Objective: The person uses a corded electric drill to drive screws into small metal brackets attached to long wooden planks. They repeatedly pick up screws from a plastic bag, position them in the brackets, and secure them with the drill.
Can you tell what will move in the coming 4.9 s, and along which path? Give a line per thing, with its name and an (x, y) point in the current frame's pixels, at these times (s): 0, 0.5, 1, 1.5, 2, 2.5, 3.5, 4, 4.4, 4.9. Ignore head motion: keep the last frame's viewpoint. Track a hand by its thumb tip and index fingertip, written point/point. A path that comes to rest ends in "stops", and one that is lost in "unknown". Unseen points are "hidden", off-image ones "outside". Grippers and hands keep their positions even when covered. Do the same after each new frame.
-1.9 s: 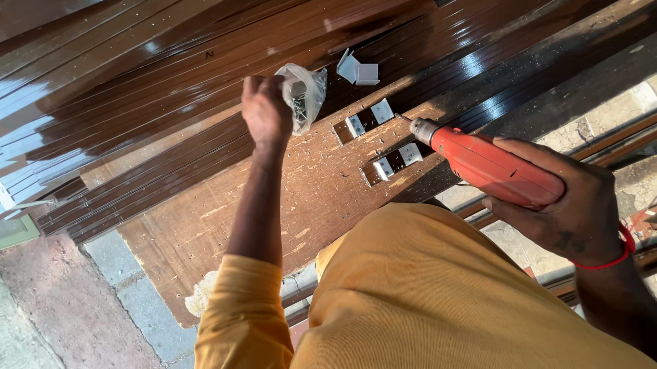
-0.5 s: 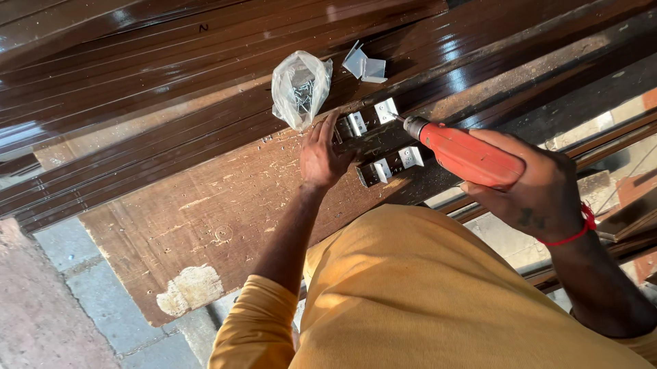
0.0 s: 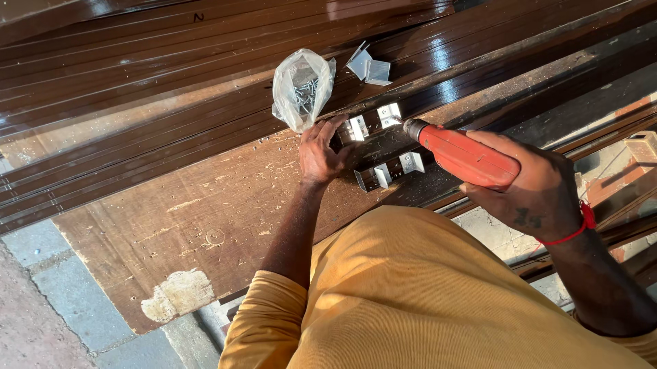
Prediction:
red electric drill: (465, 156) (462, 157) (459, 149) (442, 130) (447, 135) (451, 126) (506, 158) (537, 200) (539, 173) (533, 173)
long glossy brown plank: (493, 69) (493, 69) (493, 69) (493, 69) (493, 69) (493, 69) (493, 69) (483, 92) (555, 72) (558, 65)
long glossy brown plank: (513, 118) (513, 118) (513, 118) (513, 118) (513, 118) (513, 118) (513, 118) (513, 118) (585, 102) (587, 92)
left hand: (360, 146)/(344, 118) (362, 145)/(344, 117) (361, 145)/(344, 117) (358, 145)/(344, 115) (354, 148)/(345, 117) (353, 148)/(343, 117) (359, 148)/(342, 112) (357, 169)/(344, 126) (366, 187)/(339, 141) (463, 151)/(468, 86)
right hand: (460, 188)/(474, 136) (460, 188)/(471, 135) (459, 185)/(466, 126) (463, 155)/(437, 104) (475, 156)/(442, 112) (488, 141)/(436, 107) (518, 191)/(490, 145) (537, 225)/(536, 187) (543, 192)/(534, 162) (534, 191)/(528, 164)

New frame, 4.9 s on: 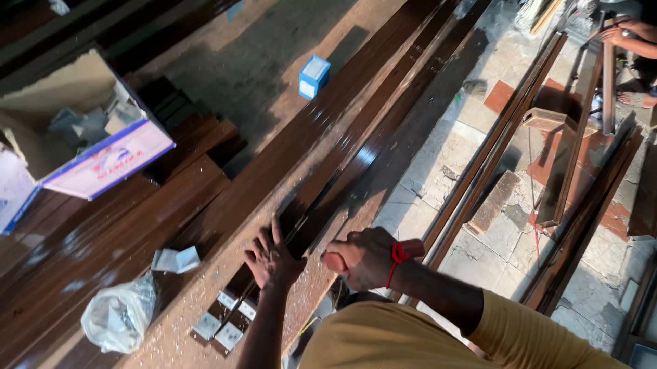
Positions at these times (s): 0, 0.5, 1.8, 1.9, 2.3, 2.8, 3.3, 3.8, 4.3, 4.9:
red electric drill: (339, 260) (337, 257) (319, 262) (320, 259) (315, 266) stops
long glossy brown plank: (339, 156) (317, 187) (176, 350) (182, 341) (202, 313) stops
long glossy brown plank: (354, 169) (333, 198) (183, 366) (189, 359) (212, 329) stops
small silver angle bracket: (186, 251) (186, 251) (186, 251) (186, 251) (186, 251) (189, 256) (238, 281) (230, 286) stops
left hand: (307, 260)/(271, 215) outside/(176, 360) (219, 362)/(179, 323) (213, 365)/(184, 318) (219, 295)/(200, 274) (194, 249)/(187, 250) (248, 292)/(246, 287) (127, 307)/(125, 294) (140, 311)/(135, 301) (89, 309)/(89, 311)
right hand: (349, 276)/(332, 255) (352, 269)/(331, 250) (327, 280)/(314, 251) (328, 274)/(314, 247) (332, 282)/(306, 252) (327, 267)/(318, 256) (331, 277)/(310, 256) (330, 278)/(311, 252) (328, 271)/(312, 250) (328, 279)/(304, 253)

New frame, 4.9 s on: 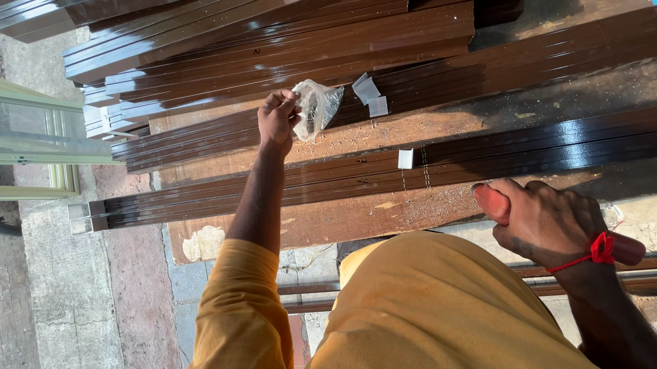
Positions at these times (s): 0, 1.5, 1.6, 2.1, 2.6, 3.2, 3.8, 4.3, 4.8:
red electric drill: (493, 203) (498, 207) (504, 209) (528, 232) (496, 223) (515, 221) (537, 223) (547, 221) (557, 224)
long glossy brown plank: (377, 182) (377, 182) (377, 182) (377, 182) (377, 182) (377, 182) (384, 195) (350, 201) (350, 201)
small silver angle bracket: (406, 159) (406, 159) (406, 159) (406, 159) (406, 159) (406, 159) (406, 159) (411, 160) (426, 160)
small silver screw: hidden hidden hidden hidden (390, 166) (406, 147) (433, 144) (444, 138) (458, 136)
left hand: (294, 94)/(293, 95) (288, 90)/(292, 100) (286, 100)/(289, 107) (359, 163)/(365, 167) (372, 157)/(386, 161) (408, 182)/(399, 177) (386, 201)/(382, 190) (408, 174)/(409, 148) (418, 177)/(415, 154)
right hand: (499, 229)/(493, 187) (502, 229)/(500, 192) (502, 239)/(504, 190) (527, 267)/(538, 212) (498, 262)/(512, 205) (514, 259)/(539, 207) (531, 258)/(561, 208) (537, 257)/(573, 213) (545, 257)/(584, 210)

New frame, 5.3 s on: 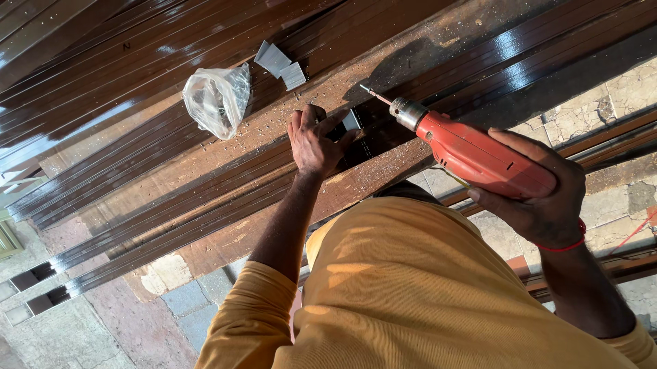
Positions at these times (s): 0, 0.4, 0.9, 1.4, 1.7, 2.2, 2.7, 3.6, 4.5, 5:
red electric drill: (478, 155) (481, 153) (418, 140) (380, 126) (378, 124) (362, 112) (356, 107) (438, 115) (428, 173) (423, 175)
small silver screw: (365, 88) (366, 87) (359, 120) (355, 113) (355, 113) hidden hidden hidden hidden hidden
right hand: (475, 192)/(498, 135) (477, 191)/(500, 131) (440, 171)/(418, 110) (406, 154)/(370, 104) (405, 153)/(369, 103) (399, 123)/(351, 97) (392, 108)/(337, 97) (451, 157)/(444, 83) (422, 203)/(439, 154) (417, 205)/(437, 154)

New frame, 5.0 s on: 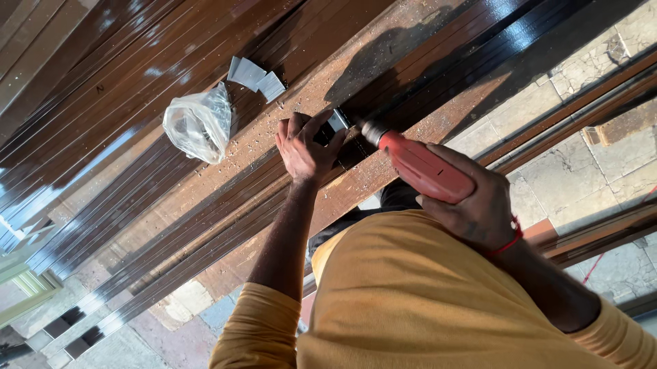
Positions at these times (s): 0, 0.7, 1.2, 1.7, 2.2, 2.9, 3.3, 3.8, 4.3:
red electric drill: (423, 167) (439, 160) (414, 167) (420, 166) (430, 159) (431, 152) (418, 155) (391, 152) (362, 121)
small silver screw: hidden hidden (304, 113) (308, 111) (321, 105) (315, 104) (335, 127) (329, 135) (323, 132)
left hand: (342, 135)/(329, 115) (299, 114)/(285, 96) (285, 112)/(295, 98) (289, 112)/(300, 97) (304, 112)/(306, 92) (312, 119)/(302, 96) (359, 130)/(326, 94) (354, 122)/(336, 98) (350, 121)/(337, 100)
right hand: (421, 200)/(434, 142) (440, 195)/(451, 137) (426, 204)/(422, 142) (432, 205)/(429, 140) (442, 197)/(439, 136) (442, 192)/(442, 127) (436, 187)/(417, 126) (417, 181)/(383, 127) (397, 132)/(345, 99)

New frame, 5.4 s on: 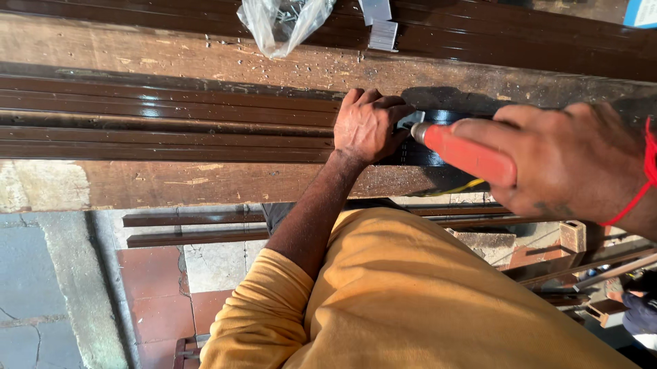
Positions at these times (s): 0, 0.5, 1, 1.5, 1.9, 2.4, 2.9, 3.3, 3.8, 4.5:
red electric drill: (465, 153) (474, 166) (511, 241) (457, 211) (456, 208) (457, 208) (508, 210) (503, 191) (526, 195) (466, 178)
long glossy brown plank: (323, 113) (323, 113) (374, 100) (404, 114) (404, 114) (404, 114) (404, 114) (404, 114) (404, 114) (355, 100)
small silver angle bracket: (411, 121) (409, 120) (399, 98) (406, 100) stops
small silver screw: hidden hidden hidden hidden hidden hidden (344, 65) (377, 82) (425, 78) (411, 111)
left hand: (407, 133)/(409, 109) (405, 136)/(408, 106) (389, 116)/(391, 78) (296, 22)/(298, 24) outside outside (342, 65)/(353, 55) (364, 76)/(380, 85) (410, 99)/(411, 79) (333, 108)/(344, 75)
right hand: (496, 179)/(456, 127) (507, 197)/(478, 137) (497, 267)/(523, 218) (455, 243)/(461, 195) (460, 240)/(457, 193) (456, 238)/(459, 195) (500, 244)/(520, 186) (493, 226)/(522, 169) (515, 233)/(550, 170) (461, 210)/(485, 152)

